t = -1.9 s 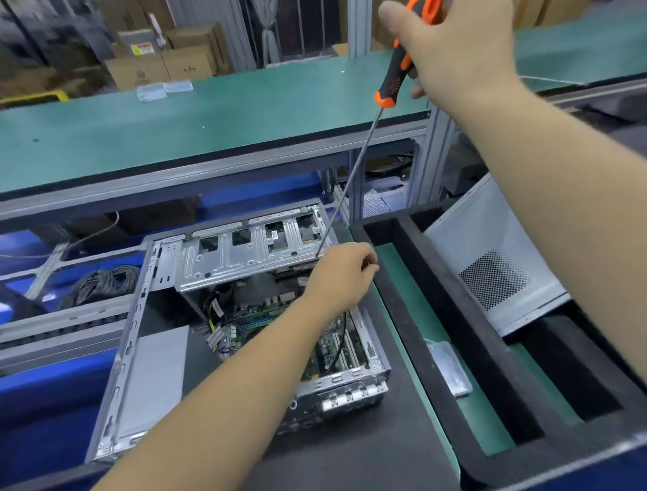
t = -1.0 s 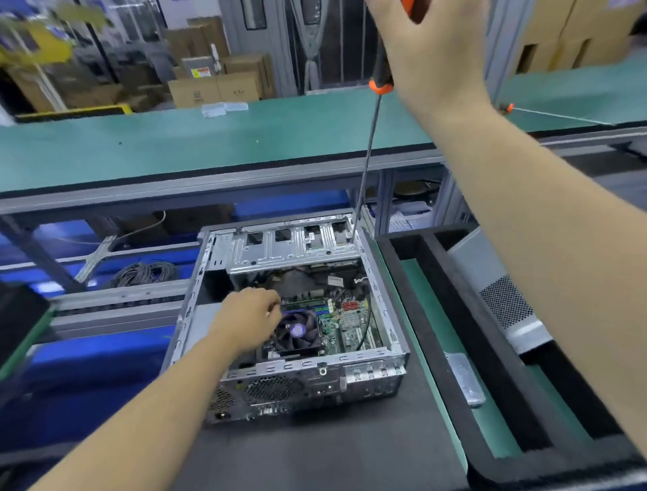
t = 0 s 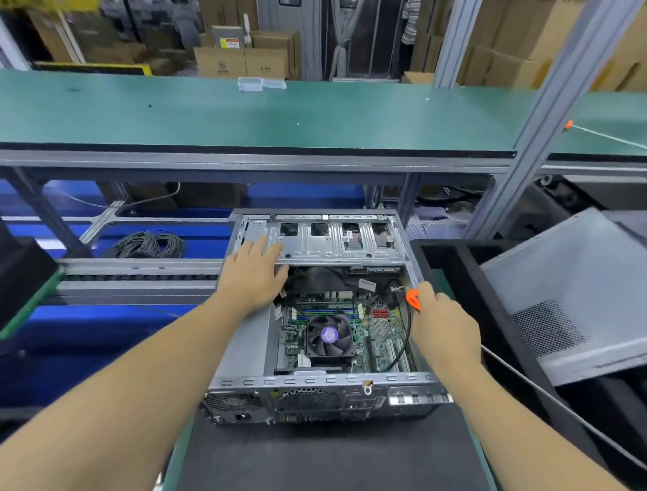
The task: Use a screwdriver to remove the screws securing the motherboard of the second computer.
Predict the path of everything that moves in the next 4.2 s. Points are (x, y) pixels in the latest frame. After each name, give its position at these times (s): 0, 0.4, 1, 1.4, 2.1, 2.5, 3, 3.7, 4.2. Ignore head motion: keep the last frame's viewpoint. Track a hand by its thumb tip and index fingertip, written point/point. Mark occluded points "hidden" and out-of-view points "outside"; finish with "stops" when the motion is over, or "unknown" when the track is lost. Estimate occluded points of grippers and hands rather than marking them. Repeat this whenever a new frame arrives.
long screwdriver with orange and black handle: (470, 340) (474, 336) (447, 270) (441, 338) (434, 282) (444, 286) (460, 346) (433, 271) (449, 343)
open metal desktop computer case: (323, 316) (325, 310) (308, 322) (307, 323) (300, 326) (320, 326) (310, 330) (314, 334) (318, 340)
left hand: (284, 265)/(278, 244) (291, 256)/(281, 238) (276, 280)/(247, 260) (266, 258)/(248, 230) (245, 287)/(209, 268) (242, 276)/(218, 253) (232, 260)/(220, 240) (211, 326)/(180, 304) (253, 258)/(237, 241)
right hand: (427, 313)/(426, 300) (422, 306)/(423, 299) (396, 269)/(398, 258) (395, 319)/(392, 300) (388, 276)/(382, 266) (399, 297)/(392, 277) (414, 334)/(405, 307) (413, 283)/(397, 272) (399, 347)/(392, 323)

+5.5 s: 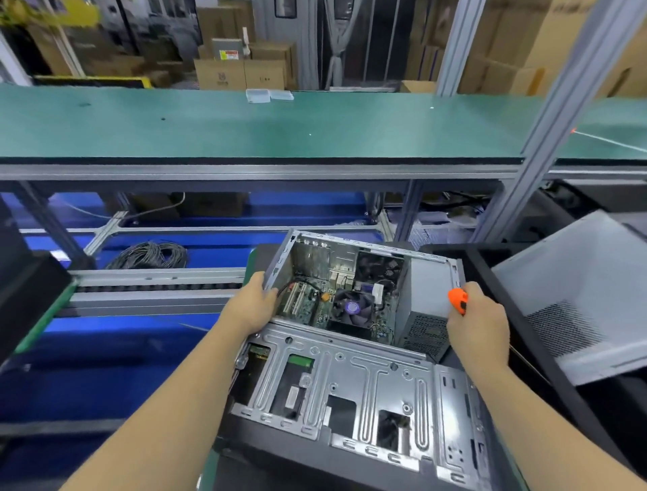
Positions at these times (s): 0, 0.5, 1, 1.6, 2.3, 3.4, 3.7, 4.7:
long screwdriver with orange and black handle: (475, 316) (461, 282) (508, 95) (424, 172) (414, 205) (398, 220) stops
open metal desktop computer case: (359, 359) (372, 355) (380, 348) stops
left hand: (274, 288)/(269, 284) (275, 301)/(253, 283) (305, 300)/(277, 269) (304, 303)/(279, 274) (303, 303)/(279, 275) (387, 240)/(369, 221) (399, 224)/(406, 234) (396, 239)/(402, 245)
right hand: (464, 312)/(465, 308) (452, 286)/(459, 283) (497, 43)/outside (409, 147)/(425, 117) (403, 187)/(415, 166) (392, 201)/(390, 193) (399, 197)/(407, 185) (392, 193)/(414, 185)

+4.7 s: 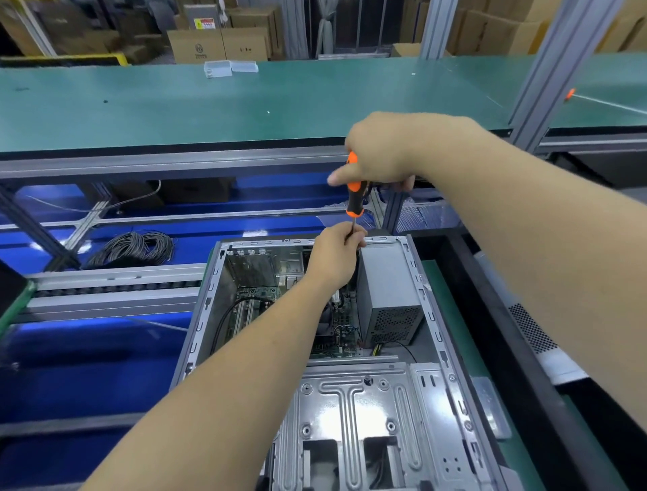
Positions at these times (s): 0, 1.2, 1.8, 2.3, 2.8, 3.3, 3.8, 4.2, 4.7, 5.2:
long screwdriver with orange and black handle: (354, 215) (356, 207) (375, 205) (416, 147) (434, 128) (323, 196) (281, 192) (270, 176) (263, 204) (263, 203)
left hand: (355, 234)/(362, 240) (352, 238)/(357, 246) (319, 308)/(311, 302) (351, 306)/(337, 279) (309, 294)/(319, 286) (262, 292)/(268, 303) (222, 272)/(228, 261) (222, 269)/(222, 267) stops
right hand: (336, 185)/(365, 172) (338, 182)/(350, 151) (369, 188)/(387, 180) (416, 115)/(439, 111) (442, 86)/(470, 77) (315, 169)/(337, 161) (274, 165)/(291, 144) (256, 146)/(271, 121) (256, 181)/(270, 164) (253, 179)/(271, 160)

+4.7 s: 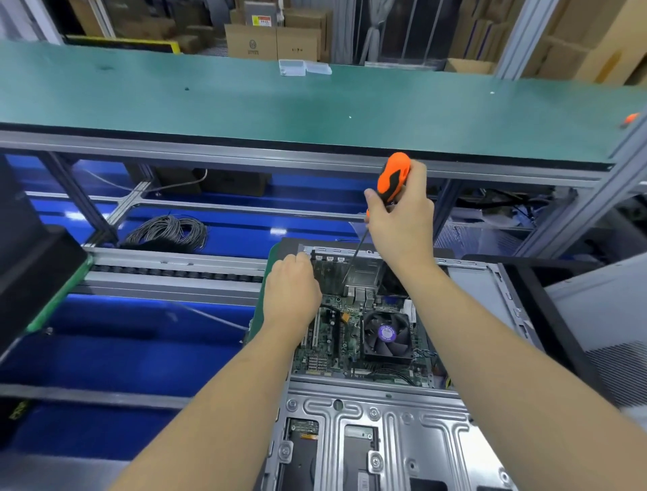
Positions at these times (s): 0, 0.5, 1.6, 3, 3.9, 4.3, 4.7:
long screwdriver with orange and black handle: (372, 215) (368, 214) (353, 215) (364, 209) stops
right hand: (369, 190)/(388, 174) (364, 188)/(385, 170) (339, 189)/(359, 169) (354, 180)/(370, 160) stops

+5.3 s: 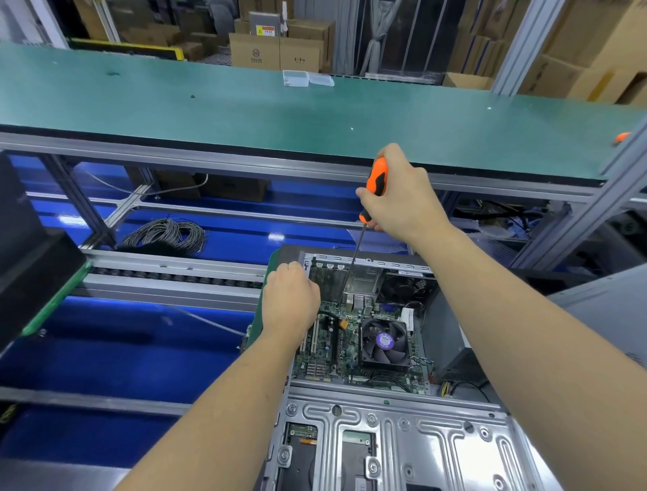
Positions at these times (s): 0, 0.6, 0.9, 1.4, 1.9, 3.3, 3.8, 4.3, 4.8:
long screwdriver with orange and black handle: (365, 218) (361, 220) (356, 220) (349, 224) (353, 225) (361, 222) (357, 220) (355, 222) (360, 219)
left hand: (304, 278)/(300, 281) (305, 278)/(300, 282) (306, 277)/(300, 282) (326, 271)/(320, 268) (349, 246)/(345, 260) (353, 249)/(347, 265) stops
right hand: (360, 188)/(378, 172) (356, 192)/(372, 176) (342, 169)/(376, 182) (342, 202)/(340, 194) (346, 195)/(354, 190) (354, 189)/(374, 186) (351, 189)/(370, 183) (349, 193)/(368, 182) (355, 183)/(366, 179)

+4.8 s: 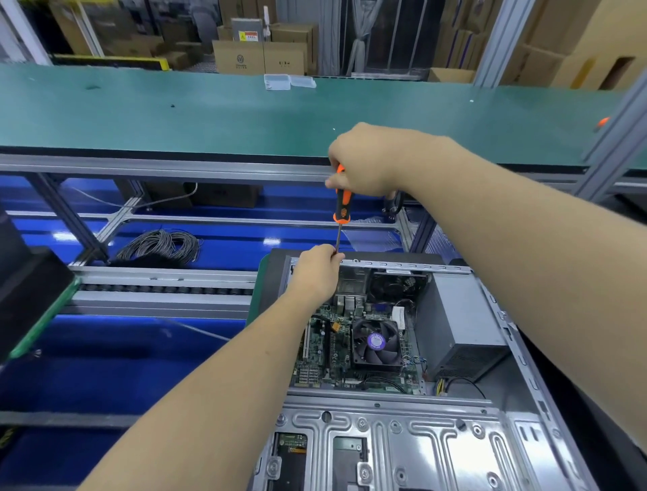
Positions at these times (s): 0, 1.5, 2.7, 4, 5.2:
long screwdriver with orange and black handle: (342, 220) (353, 214) (438, 159) (323, 228) (305, 223)
left hand: (338, 251)/(332, 267) (309, 329)/(320, 319) (331, 311)/(340, 322) (275, 289)/(278, 306) (274, 287)/(277, 307)
right hand: (332, 184)/(344, 179) (353, 195)/(348, 159) (446, 112)/(479, 35) (319, 205)/(322, 175) (295, 197)/(292, 195)

